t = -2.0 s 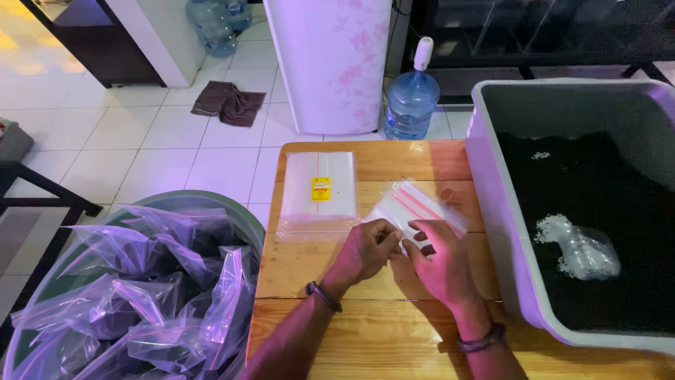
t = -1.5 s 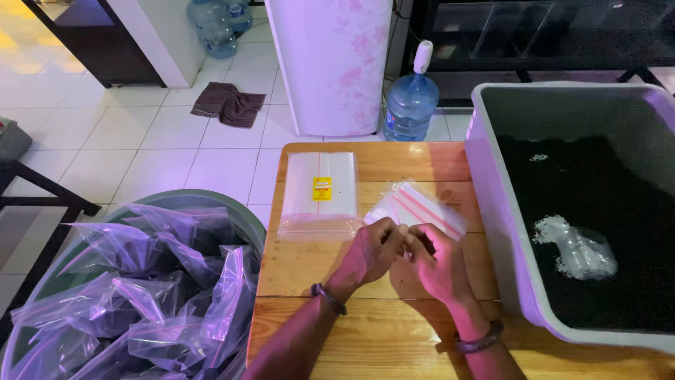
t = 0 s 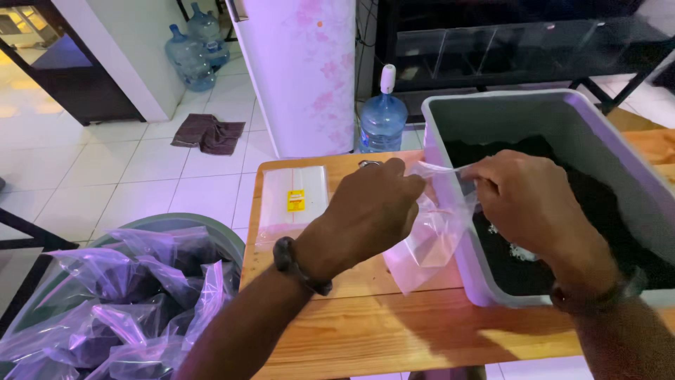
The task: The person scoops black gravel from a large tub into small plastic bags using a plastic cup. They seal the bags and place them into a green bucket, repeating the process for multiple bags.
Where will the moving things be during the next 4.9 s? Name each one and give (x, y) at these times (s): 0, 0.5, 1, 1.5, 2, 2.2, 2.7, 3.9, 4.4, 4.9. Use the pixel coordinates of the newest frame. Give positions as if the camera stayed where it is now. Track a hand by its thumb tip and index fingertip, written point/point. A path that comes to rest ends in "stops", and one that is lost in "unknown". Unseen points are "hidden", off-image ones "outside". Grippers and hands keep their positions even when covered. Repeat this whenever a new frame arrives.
clear zip plastic bag: (427, 232) (462, 217) (493, 185) (499, 205) (505, 177) (561, 139) (550, 166) (537, 174) (539, 168) (532, 168)
clear plastic cup: (533, 239) (533, 239) (533, 239) (533, 239) (533, 239) (533, 239) (522, 235) (519, 231) (528, 219) (641, 130)
left hand: (411, 200)/(413, 191) (438, 195)/(451, 197) (487, 146)/(482, 152) (483, 161)/(503, 169) (485, 155)/(489, 152) (531, 126)/(527, 125) (520, 160)/(520, 159) (498, 166)/(517, 158) (498, 159)/(515, 153) (496, 152)/(493, 156)
right hand: (485, 179)/(465, 179) (490, 216)/(475, 189) (545, 176)/(533, 164) (547, 209)/(531, 206) (585, 181)/(566, 144) (543, 227)/(557, 211) (544, 258)/(525, 215) (526, 216)/(525, 215) (523, 243)/(520, 231) (646, 177)/(645, 118)

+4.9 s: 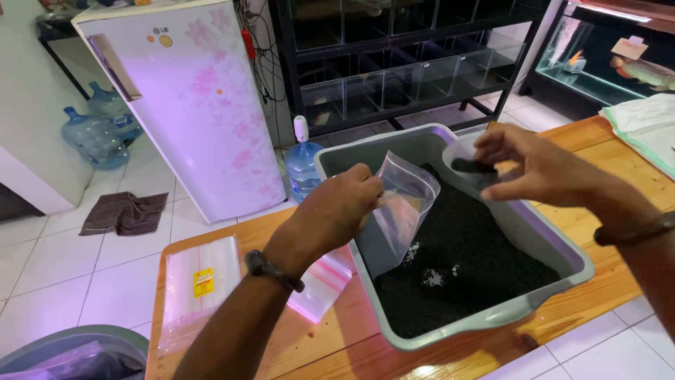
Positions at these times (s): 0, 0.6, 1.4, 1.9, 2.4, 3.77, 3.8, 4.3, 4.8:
clear zip plastic bag: (401, 209) (408, 225) (384, 199) (384, 201) (386, 204) (386, 218) stops
clear plastic cup: (471, 163) (430, 166) (420, 196) (399, 241) (460, 198) (423, 245) (418, 250) (427, 251) (453, 166)
left hand: (369, 200)/(367, 204) (395, 196)/(391, 198) (361, 179)/(366, 177) (364, 180)/(366, 180) (371, 185)/(362, 192) (365, 203)/(368, 199) (364, 203)/(368, 199) (365, 204)/(370, 197) (370, 200)/(360, 210)
right hand: (488, 199)/(475, 151) (448, 160)/(414, 153) (437, 202)/(418, 189) (401, 260)/(386, 248) (481, 221)/(452, 188) (441, 236)/(422, 230) (435, 244)/(417, 238) (445, 268)/(418, 244) (479, 188)/(457, 141)

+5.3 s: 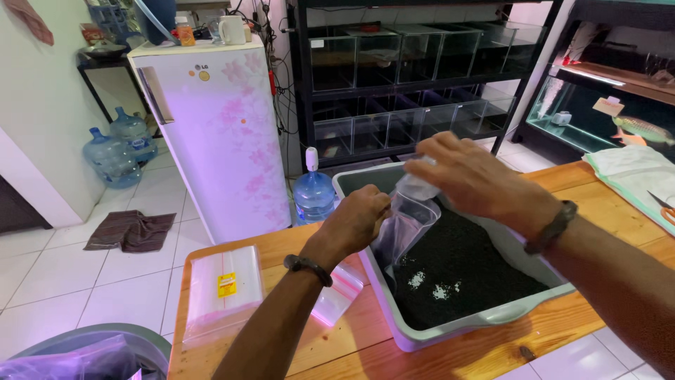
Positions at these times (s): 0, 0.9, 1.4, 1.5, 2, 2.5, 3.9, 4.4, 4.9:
clear plastic cup: (420, 184) (430, 283) (441, 258) (453, 241) (449, 182) (457, 187) (470, 209) (422, 196) (453, 252)
left hand: (387, 213)/(390, 209) (387, 214)/(392, 210) (385, 216)/(393, 209) (384, 217)/(393, 210) (392, 215)/(389, 220) (387, 220)/(390, 213) (391, 220)/(383, 225) (388, 220)/(393, 214) (383, 221)/(386, 217)
right hand: (445, 184)/(412, 171) (437, 291)/(416, 282) (454, 278)/(433, 250) (464, 265)/(444, 232) (469, 201)/(447, 165) (478, 206)/(470, 173) (489, 241)/(459, 209) (442, 191)/(413, 182) (468, 245)/(450, 236)

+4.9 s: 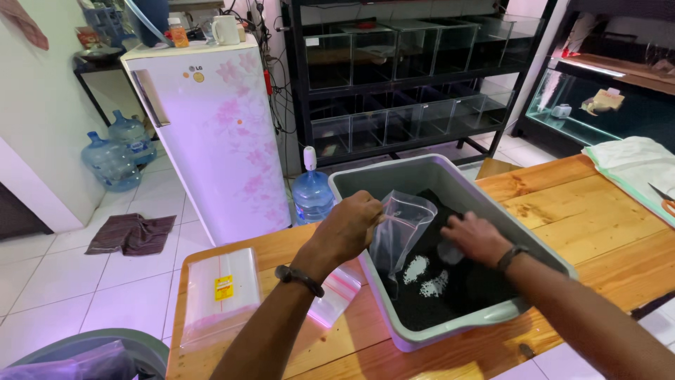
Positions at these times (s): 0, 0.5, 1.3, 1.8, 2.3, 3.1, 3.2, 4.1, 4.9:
clear plastic cup: (451, 249) (426, 283) (448, 183) (431, 177) (424, 264) (447, 249) (460, 229) (455, 196) (442, 285)
right hand: (466, 243)/(448, 234) (433, 296)/(415, 287) (468, 203)/(443, 168) (463, 175)/(436, 167) (430, 248)/(413, 247) (460, 279)/(431, 247) (477, 256)/(446, 222) (486, 194)/(462, 181) (461, 300)/(433, 287)

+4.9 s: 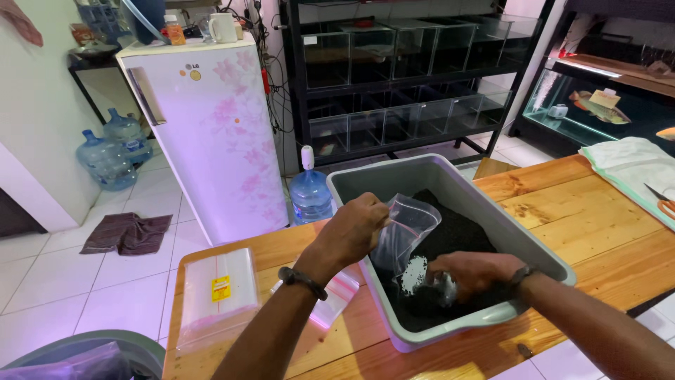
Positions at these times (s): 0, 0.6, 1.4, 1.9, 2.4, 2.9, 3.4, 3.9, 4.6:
clear plastic cup: (439, 283) (457, 204) (432, 178) (437, 237) (426, 282) (462, 235) (426, 191) (457, 208) (435, 286)
left hand: (382, 224)/(390, 216) (380, 224)/(379, 228) (382, 223)/(386, 216) stops
right hand: (457, 298)/(430, 285) (471, 237)/(444, 197) (467, 180)/(431, 160) (453, 233)/(435, 224) (446, 293)/(414, 286) (475, 268)/(449, 230) (455, 199)/(422, 175) (485, 217)/(459, 194) (448, 297)/(423, 285)

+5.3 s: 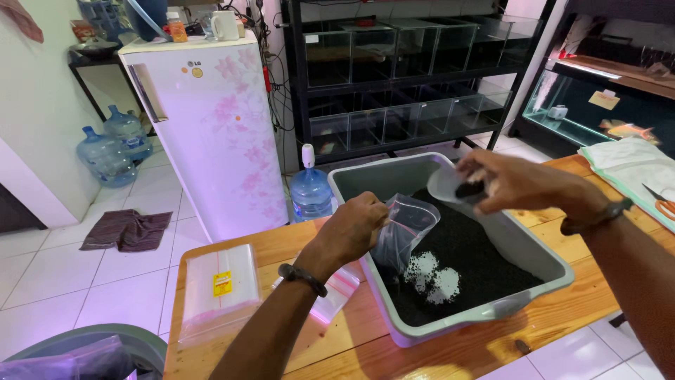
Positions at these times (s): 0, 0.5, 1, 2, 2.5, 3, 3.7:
clear plastic cup: (456, 186) (423, 180) (443, 258) (456, 190) (424, 179) (456, 280) hidden
left hand: (382, 223)/(380, 228) (384, 222)/(390, 219) (382, 222)/(390, 218) (388, 221)/(384, 226) (387, 220)/(382, 226) (388, 222)/(380, 228) (392, 206)/(391, 210)
right hand: (480, 212)/(459, 173) (445, 187)/(417, 173) (460, 255)/(438, 244) (484, 217)/(462, 177) (447, 172)/(414, 167) (454, 255)/(449, 202) (409, 253)/(409, 249)

